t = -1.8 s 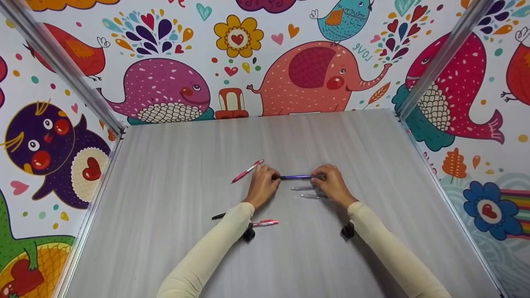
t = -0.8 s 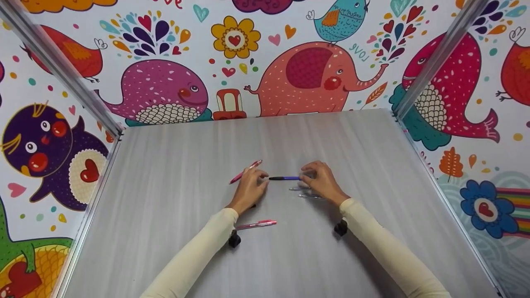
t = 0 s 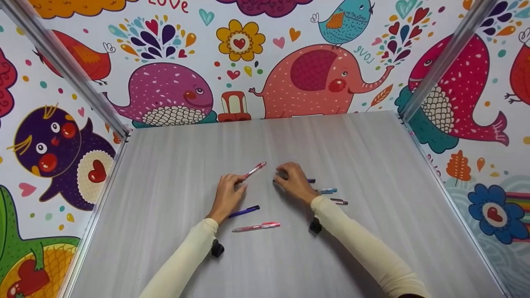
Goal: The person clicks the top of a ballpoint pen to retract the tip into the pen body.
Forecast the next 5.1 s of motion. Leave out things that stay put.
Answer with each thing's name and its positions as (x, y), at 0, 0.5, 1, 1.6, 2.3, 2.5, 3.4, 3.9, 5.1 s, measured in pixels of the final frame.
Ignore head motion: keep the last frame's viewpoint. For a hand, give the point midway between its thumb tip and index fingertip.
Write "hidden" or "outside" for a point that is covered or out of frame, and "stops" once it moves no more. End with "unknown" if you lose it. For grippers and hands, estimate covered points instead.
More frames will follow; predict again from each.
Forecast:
pink and white click pen: (251, 173) (251, 173) (251, 172) (254, 171) (261, 172) (268, 171) (290, 176) (298, 177) (302, 186)
left hand: (246, 187) (236, 186) (239, 185) (241, 185) (250, 187) (256, 187) (279, 189) (287, 192) (305, 210)
right hand: (275, 178) (268, 171) (264, 171) (265, 171) (273, 170) (280, 169) (305, 176) (313, 177) (301, 175)

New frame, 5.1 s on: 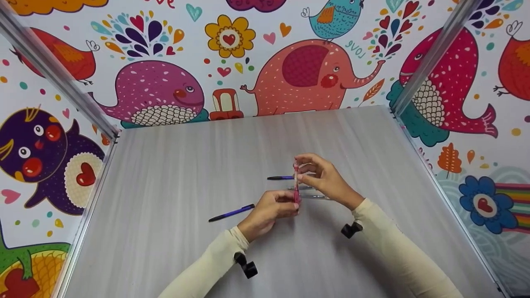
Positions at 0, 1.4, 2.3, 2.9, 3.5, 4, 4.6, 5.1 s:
pink and white click pen: (296, 184) (291, 192) (289, 194) (290, 194) (291, 194) (290, 195) (289, 194) (287, 189)
left hand: (300, 207) (295, 209) (292, 211) (294, 212) (294, 211) (294, 212) (291, 213) (281, 207)
right hand: (295, 172) (287, 180) (285, 182) (287, 182) (288, 183) (287, 183) (288, 182) (296, 178)

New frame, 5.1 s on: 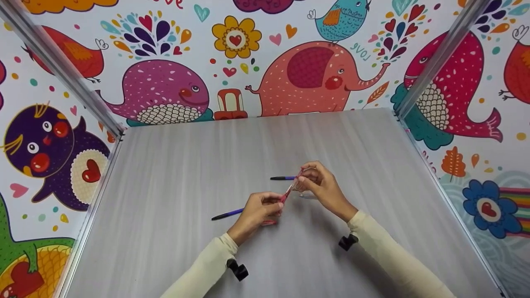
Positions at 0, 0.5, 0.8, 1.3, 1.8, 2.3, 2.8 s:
pink and white click pen: (290, 190) (283, 188) (273, 192) (264, 193) (259, 192) stops
blue pen with black ends: (233, 213) (233, 213) (233, 213) (233, 213) (233, 213) (233, 213) (243, 201)
left hand: (284, 207) (272, 202) (264, 201) (253, 202) (246, 201) stops
right hand: (299, 178) (298, 182) (292, 189) (282, 193) (277, 196) (274, 198) (273, 198)

